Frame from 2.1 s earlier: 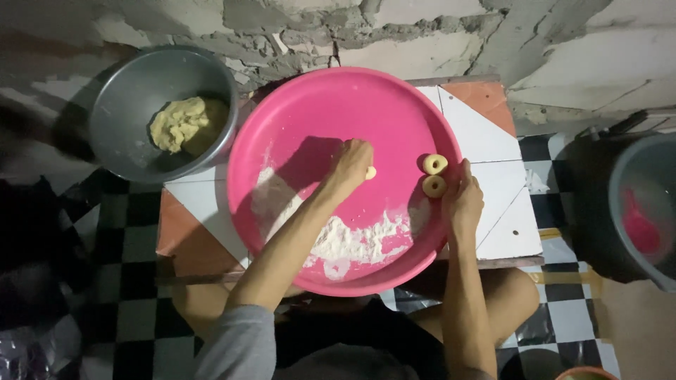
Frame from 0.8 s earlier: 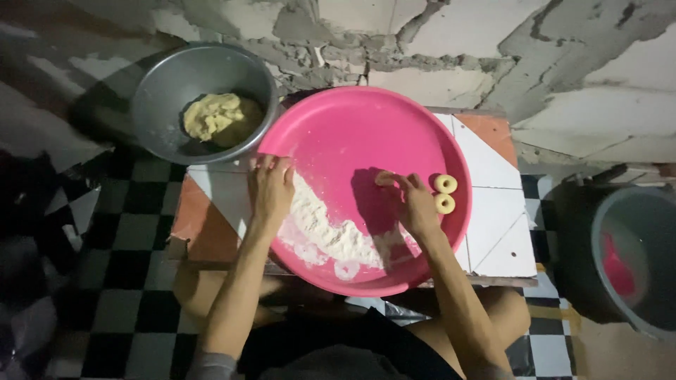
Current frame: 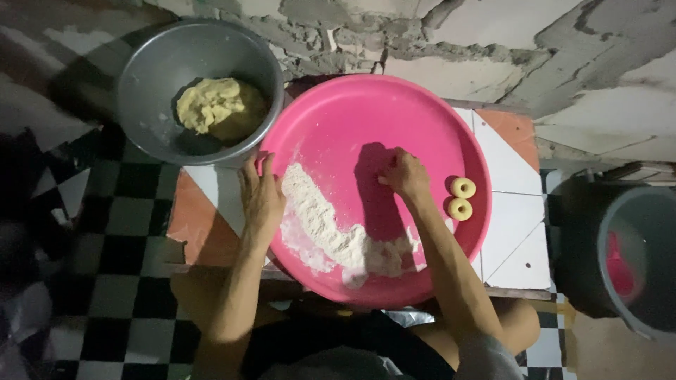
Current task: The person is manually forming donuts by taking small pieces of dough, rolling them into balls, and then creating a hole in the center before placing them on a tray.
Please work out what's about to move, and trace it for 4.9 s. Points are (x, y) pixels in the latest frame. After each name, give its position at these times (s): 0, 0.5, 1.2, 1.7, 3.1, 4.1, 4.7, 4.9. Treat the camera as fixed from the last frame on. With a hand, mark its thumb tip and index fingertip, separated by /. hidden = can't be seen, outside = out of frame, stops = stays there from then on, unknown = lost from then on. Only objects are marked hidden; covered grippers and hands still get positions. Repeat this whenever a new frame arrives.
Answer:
small piece of yellow dough: (386, 176) (387, 178) (377, 169) (381, 187) (377, 174) (376, 181) (373, 173) (371, 175)
left hand: (284, 178)/(275, 156) (275, 187)/(276, 161) (275, 193)/(278, 162) stops
right hand: (380, 175)/(390, 167) (401, 168)/(399, 169) (379, 162)/(384, 164) (385, 191)/(390, 186) (373, 174)/(372, 169) (373, 195)/(372, 188) (368, 173)/(373, 168) (372, 188)/(368, 174)

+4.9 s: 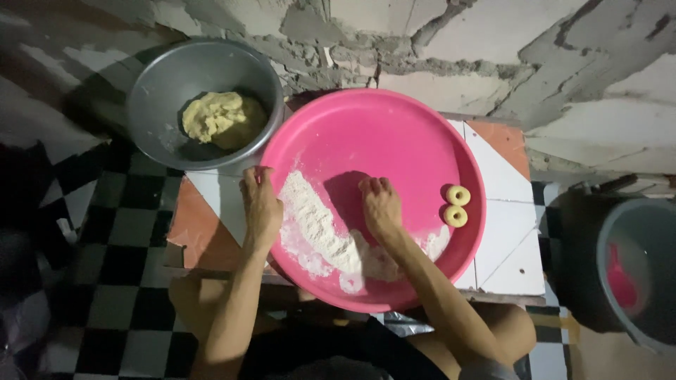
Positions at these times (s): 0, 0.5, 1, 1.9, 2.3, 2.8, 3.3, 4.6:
small piece of yellow dough: (365, 186) (367, 189) (370, 188) (374, 186) (369, 188) (377, 195) (377, 187) (372, 193)
right hand: (367, 198)/(363, 185) (364, 193)/(371, 179) (380, 197)/(379, 193) (374, 189)/(378, 192) (354, 208)/(357, 191) (380, 191)/(381, 191) (367, 219)/(368, 183) (373, 192)/(370, 192)

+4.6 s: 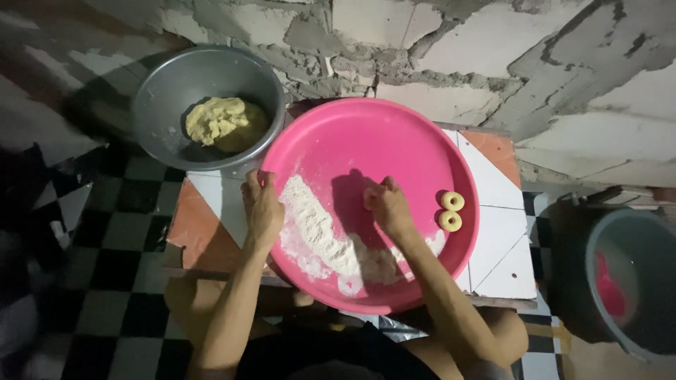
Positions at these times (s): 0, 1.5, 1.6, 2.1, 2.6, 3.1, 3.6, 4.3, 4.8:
right hand: (371, 197)/(369, 197) (379, 212)/(374, 212) (379, 205)/(378, 207) (371, 200)/(374, 200) (376, 196)/(378, 185) (376, 195)/(369, 201) (371, 188)/(379, 182) (374, 184)/(382, 180) (373, 196)/(365, 186)

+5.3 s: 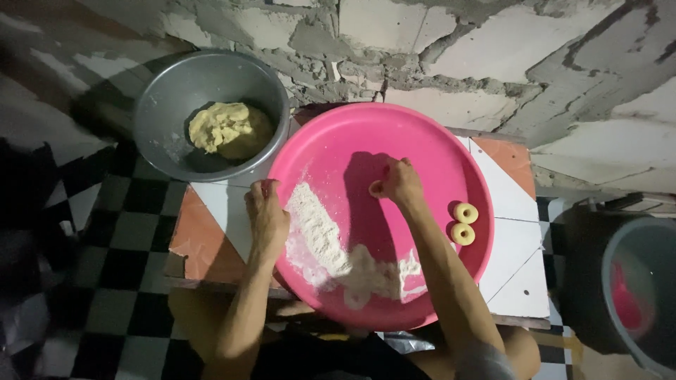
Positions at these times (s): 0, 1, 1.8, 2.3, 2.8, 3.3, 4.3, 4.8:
small piece of yellow dough: (377, 189) (371, 194) (376, 198) (375, 210) (370, 202) (370, 201) (369, 193) (377, 209)
right hand: (379, 186)/(384, 175) (371, 198)/(376, 194) (374, 195)/(381, 185) (379, 211)/(377, 215) (368, 202)/(369, 200) (371, 203)/(375, 185) (369, 200)/(376, 188) (382, 216)/(381, 213)

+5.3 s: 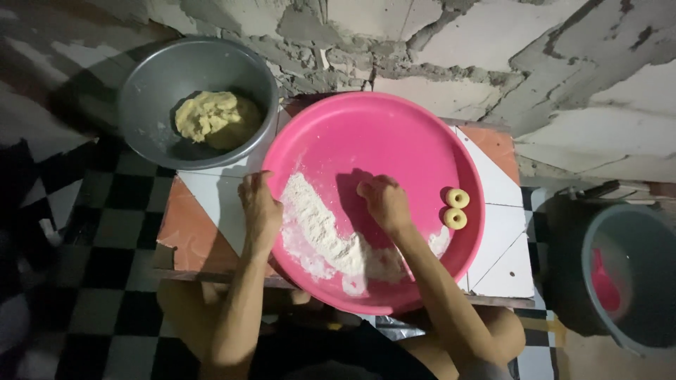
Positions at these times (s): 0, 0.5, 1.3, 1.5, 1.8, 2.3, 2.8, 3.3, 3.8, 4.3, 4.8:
small piece of yellow dough: (364, 189) (365, 184) (364, 188) (361, 180) (364, 191) (363, 183) (366, 180) (357, 178) (364, 188) (368, 175) (368, 192)
left hand: (277, 202)/(274, 176) (275, 201)/(274, 176) (274, 202)/(275, 178) (274, 201)/(275, 177) (275, 200)/(277, 178) (277, 204)/(277, 182) (375, 198)/(367, 187) (359, 177)/(350, 169) (366, 195)/(365, 200) (378, 174)/(369, 173) (373, 197)/(367, 193)
right hand: (362, 189)/(363, 188) (370, 177)/(375, 173) (373, 177)/(370, 176) (364, 181)/(360, 181) (366, 196)/(365, 197) (365, 178)/(364, 180) (466, 218)/(487, 200) (466, 223)/(480, 209) stops

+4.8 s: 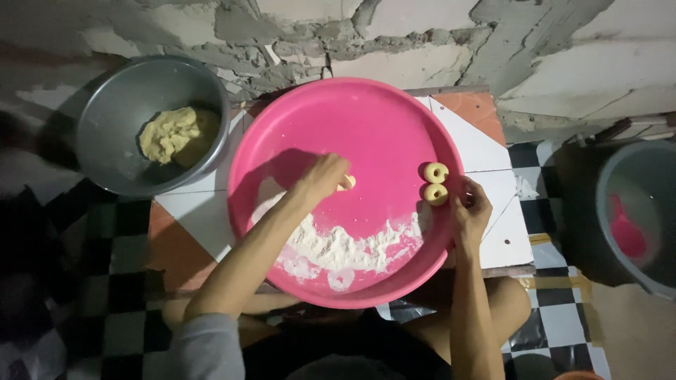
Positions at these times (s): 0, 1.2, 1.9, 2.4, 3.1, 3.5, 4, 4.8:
small piece of yellow dough: (346, 182) (357, 167) (354, 170) (361, 160) (361, 164) (364, 169) (364, 176) (366, 180)
left hand: (352, 185)/(345, 182) (369, 174)/(360, 169) (349, 177)/(360, 171) (362, 160)/(359, 146) (368, 162)/(358, 156) (372, 172)/(359, 169) (370, 171)/(364, 174) (364, 178)/(361, 186)

